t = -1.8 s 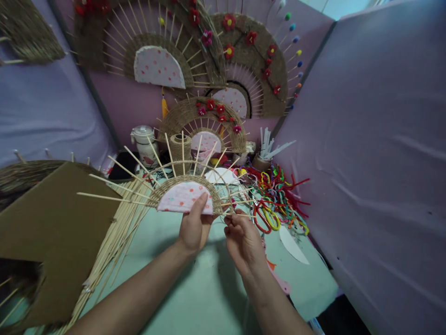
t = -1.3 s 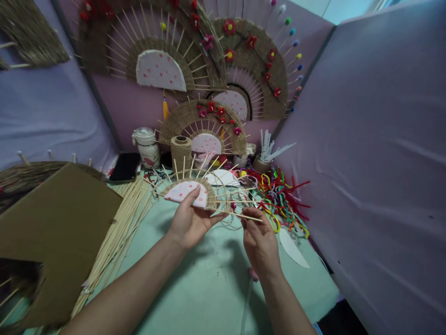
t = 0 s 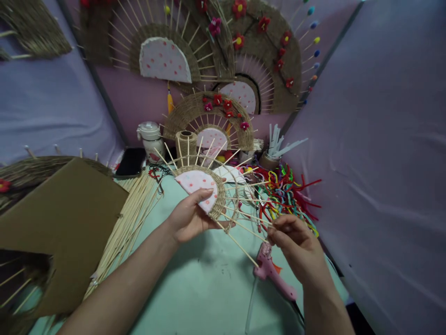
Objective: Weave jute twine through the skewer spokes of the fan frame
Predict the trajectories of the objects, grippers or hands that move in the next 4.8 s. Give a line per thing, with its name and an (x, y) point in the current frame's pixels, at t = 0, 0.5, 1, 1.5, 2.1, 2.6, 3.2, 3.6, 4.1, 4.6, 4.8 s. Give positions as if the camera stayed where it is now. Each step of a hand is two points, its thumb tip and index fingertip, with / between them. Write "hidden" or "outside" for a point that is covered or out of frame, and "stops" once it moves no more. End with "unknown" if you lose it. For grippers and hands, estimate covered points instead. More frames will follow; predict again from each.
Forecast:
small skewer fan frame with pink dotted center: (213, 183) (219, 189) (224, 193) (219, 192) (226, 204) (218, 218) (198, 224) (203, 233) (203, 236) (207, 240) (208, 242)
strand of jute twine: (263, 226) (261, 217) (258, 214) (264, 217) (255, 218) (243, 222) (245, 228) (236, 226) (234, 221) (247, 224) (249, 227)
left hand: (214, 193)/(223, 190) (219, 198)/(229, 198) (224, 206)/(231, 207) (219, 205)/(226, 204) (218, 218)/(225, 221) (207, 230)/(228, 232) (189, 233)/(208, 231) (192, 248)/(214, 247) (191, 251)/(216, 237) (194, 252)/(216, 245) (193, 257)/(218, 246)
right hand: (274, 233)/(278, 226) (268, 219)/(268, 217) (263, 211)/(262, 214) (273, 218)/(275, 220) (259, 218)/(258, 221) (243, 225)/(244, 230) (253, 226)/(252, 226) (240, 223)/(242, 229) (237, 221)/(242, 227) (253, 225)/(250, 223) (254, 223)/(253, 226)

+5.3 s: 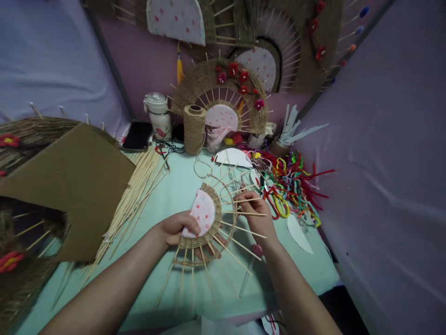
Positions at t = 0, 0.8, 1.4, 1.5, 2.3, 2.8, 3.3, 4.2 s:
small skewer fan frame with pink dotted center: (212, 221) (201, 220) (195, 222) (196, 224) (202, 232) (206, 232) (205, 233) (204, 239)
strand of jute twine: (236, 197) (229, 194) (235, 195) (237, 195) (228, 190) (235, 186) (240, 183) (229, 174)
left hand: (198, 234)/(219, 228) (199, 205)/(206, 198) (198, 208)/(200, 204) (198, 209)/(201, 205) (213, 195)/(220, 198) (220, 199)/(232, 193) (217, 202)/(230, 197) (219, 209)/(237, 193)
right hand: (238, 198)/(238, 202) (231, 195)/(231, 198) (241, 195)/(241, 196) (245, 192)/(243, 194) (228, 189)/(231, 194) (234, 185)/(241, 189) (244, 182)/(244, 184) (229, 172)/(231, 176)

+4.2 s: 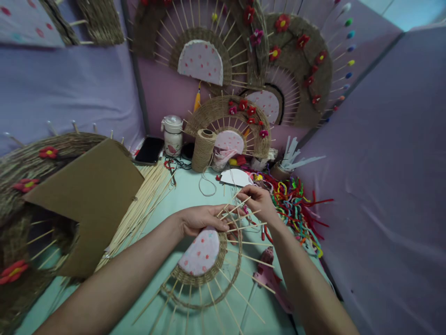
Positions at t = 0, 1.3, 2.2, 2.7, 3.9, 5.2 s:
small skewer fan frame with pink dotted center: (212, 262) (216, 265) (218, 256) (219, 254) (219, 247) (217, 245)
strand of jute twine: (237, 195) (216, 204) (238, 207) (250, 194) (242, 210) (255, 201)
left hand: (228, 231)/(245, 216) (238, 233)/(244, 234) (235, 205)/(232, 208) (239, 205)/(234, 207) (232, 196)/(230, 198) (228, 192)/(225, 202)
right hand: (237, 194)/(238, 198) (217, 206)/(216, 208) (240, 208)/(240, 213) (255, 192)/(255, 197) (249, 215)/(244, 217) (266, 197)/(260, 202)

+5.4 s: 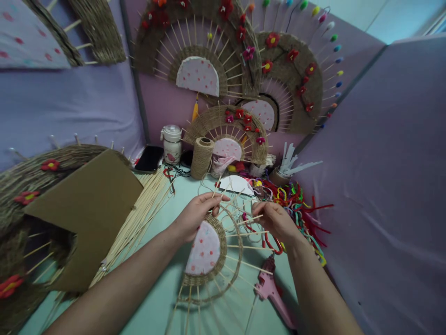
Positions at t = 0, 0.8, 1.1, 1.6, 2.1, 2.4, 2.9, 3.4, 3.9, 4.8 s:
small skewer fan frame with pink dotted center: (217, 254) (218, 253) (217, 250) (210, 242) (210, 237) (208, 237) (210, 236) (205, 231) (209, 218) (216, 200)
strand of jute twine: (249, 210) (241, 217) (248, 214) (252, 206) (236, 222) (239, 220) (244, 217) (249, 209) (234, 221) (243, 201)
left hand: (223, 198)/(228, 201) (227, 207)/(229, 206) (222, 202)/(221, 202) (213, 193)/(213, 194) (205, 189)/(205, 187) (203, 199)/(203, 191) (204, 201)/(204, 192) (198, 195)/(197, 185) (194, 186)/(193, 176) (205, 190)/(212, 185)
right hand: (264, 205)/(254, 217) (265, 208)/(245, 224) (272, 203)/(251, 216) (271, 201)/(256, 209) (267, 204)/(239, 229) (271, 205)/(241, 223) (272, 206)/(244, 220) (275, 203)/(253, 211) (274, 208)/(241, 220) (246, 198)/(240, 202)

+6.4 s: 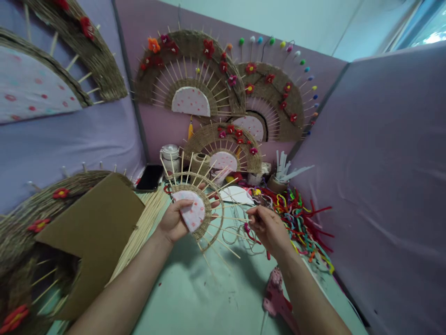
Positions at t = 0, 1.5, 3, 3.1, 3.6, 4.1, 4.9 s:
small skewer fan frame with pink dotted center: (201, 204) (193, 195) (191, 194) (191, 195) (191, 195) (193, 197) (211, 209)
strand of jute twine: (244, 213) (241, 220) (233, 241) (228, 242) (223, 239) (229, 245) (235, 247)
left hand: (195, 202)/(205, 185) (191, 196)/(195, 178) (186, 194)/(188, 176) (186, 194)/(187, 177) (196, 197)/(190, 177) (192, 196)/(192, 183) (208, 207)/(213, 195)
right hand: (258, 206)/(249, 213) (249, 224)/(243, 217) (245, 252)/(235, 244) (237, 253)/(228, 242) (227, 242)/(225, 245) (234, 246)/(235, 256) (235, 247)/(236, 249)

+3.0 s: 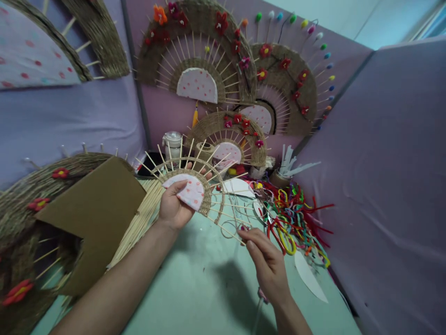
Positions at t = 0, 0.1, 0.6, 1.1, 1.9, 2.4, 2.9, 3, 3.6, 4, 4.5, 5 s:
small skewer fan frame with pink dotted center: (194, 182) (195, 183) (194, 183) (196, 186) (214, 199) (202, 216) (206, 221) (204, 223) (200, 220) (200, 219) stops
strand of jute twine: (236, 231) (231, 232) (225, 229) (231, 234) (237, 238) (222, 241) (230, 248) (233, 250) (233, 243) (232, 241) (234, 244) (237, 243)
left hand: (190, 182)/(192, 164) (190, 182)/(191, 165) (200, 186)/(194, 165) (195, 185)/(196, 171) (211, 196)/(217, 185) (201, 217)/(205, 207) (220, 239)/(226, 235) (221, 243)/(229, 241) (221, 245)/(232, 245) (220, 247)/(229, 248) stops
right hand: (248, 243)/(237, 234) (239, 243)/(231, 232) (230, 232)/(226, 235) (235, 237)/(236, 246) (237, 237)/(237, 239) (229, 235)/(230, 235) (234, 237)/(233, 239) (234, 237)/(234, 240) (233, 238)/(233, 240) (232, 238)/(233, 241) (235, 242)/(236, 246) (238, 243)/(240, 248)

